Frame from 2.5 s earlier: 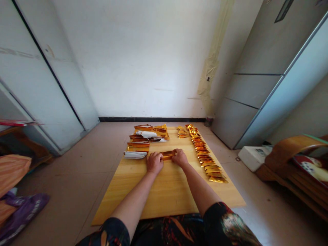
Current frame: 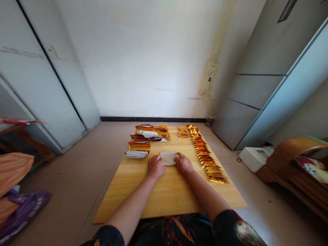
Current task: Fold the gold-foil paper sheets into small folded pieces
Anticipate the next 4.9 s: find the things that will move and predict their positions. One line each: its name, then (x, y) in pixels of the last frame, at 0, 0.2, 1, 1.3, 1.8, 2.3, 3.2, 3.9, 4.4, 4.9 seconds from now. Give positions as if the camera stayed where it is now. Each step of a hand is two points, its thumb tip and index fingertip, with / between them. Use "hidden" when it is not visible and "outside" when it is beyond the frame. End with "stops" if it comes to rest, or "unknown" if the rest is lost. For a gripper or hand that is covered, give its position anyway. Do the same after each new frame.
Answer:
left hand: (162, 164)/(165, 162) (168, 164)/(165, 164) (165, 163)/(168, 164) (165, 164)/(168, 164) (165, 165)/(169, 164) (166, 165)/(169, 164) (165, 165)/(166, 166) (165, 165)/(168, 162) (168, 166)/(168, 163) (169, 164)/(168, 165)
right hand: (177, 162)/(174, 162) (177, 161)/(175, 162) (176, 162)/(172, 161) (178, 161)/(175, 161) (172, 155)/(170, 148) (170, 159)/(169, 159) (172, 162)/(171, 162) (171, 166)/(168, 159) (176, 166)/(174, 163) (174, 165)/(174, 164)

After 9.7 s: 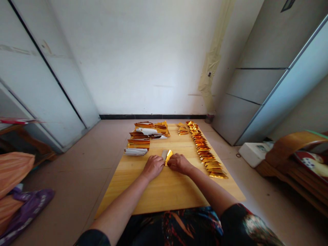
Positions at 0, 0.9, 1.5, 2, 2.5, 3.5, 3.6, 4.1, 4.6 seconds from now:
right hand: (170, 166)/(169, 167) (169, 165)/(170, 165) (169, 167)/(169, 166) (169, 164)/(170, 166) (171, 164)/(169, 165) (168, 159)/(169, 161) stops

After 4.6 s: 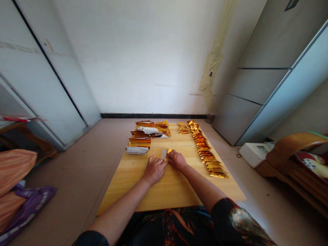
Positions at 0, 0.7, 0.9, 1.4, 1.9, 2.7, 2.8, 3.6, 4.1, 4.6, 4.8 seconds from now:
left hand: (162, 168)/(169, 163) (163, 168)/(169, 165) (163, 167)/(168, 165) (163, 163)/(164, 165) (163, 161)/(163, 164) (164, 163)/(165, 166) (165, 164)/(165, 165) (165, 165)/(165, 166) (165, 168)/(168, 166) stops
right hand: (168, 158)/(169, 159) (171, 158)/(170, 158) (169, 160)/(170, 158) (171, 158)/(170, 160) (171, 166)/(170, 167) (174, 165)/(176, 167) (174, 165)/(175, 167) (175, 163)/(174, 165) (174, 161)/(174, 163) (171, 160)/(173, 160) (172, 159)/(173, 159)

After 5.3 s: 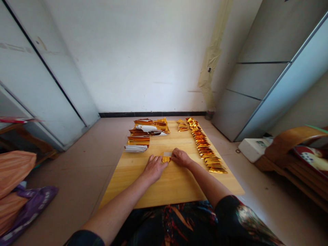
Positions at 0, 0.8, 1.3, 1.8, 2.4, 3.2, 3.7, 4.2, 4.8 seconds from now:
left hand: (164, 166)/(167, 164) (163, 165)/(167, 162) (164, 165)/(169, 161) (165, 165)/(169, 161) (164, 165)/(169, 162) (165, 165)/(169, 162) (161, 160)/(163, 160) stops
right hand: (171, 157)/(173, 158) (171, 155)/(172, 156) (171, 157)/(172, 157) (175, 156)/(173, 156) (174, 156)/(173, 155) (170, 157)/(172, 155) (171, 162)/(170, 164) (170, 167)/(167, 164) (171, 165)/(170, 151)

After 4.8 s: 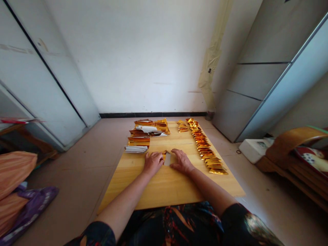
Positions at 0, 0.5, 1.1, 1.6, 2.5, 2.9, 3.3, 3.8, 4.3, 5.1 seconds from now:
left hand: (162, 160)/(163, 159) (163, 160)/(164, 161) (161, 163)/(164, 165) (160, 165)/(164, 165) (158, 165)/(164, 166) (158, 167)/(163, 167) (156, 168)/(163, 167) (157, 168)/(163, 167) (156, 168)/(164, 165) (164, 169)/(165, 167)
right hand: (171, 166)/(170, 152) (170, 167)/(167, 161) (166, 163)/(165, 164) (166, 162)/(165, 163) (165, 162)/(164, 162) (167, 165)/(166, 166) (167, 161)/(167, 162) (166, 159)/(166, 159) (166, 159)/(166, 159) (169, 161)/(170, 160)

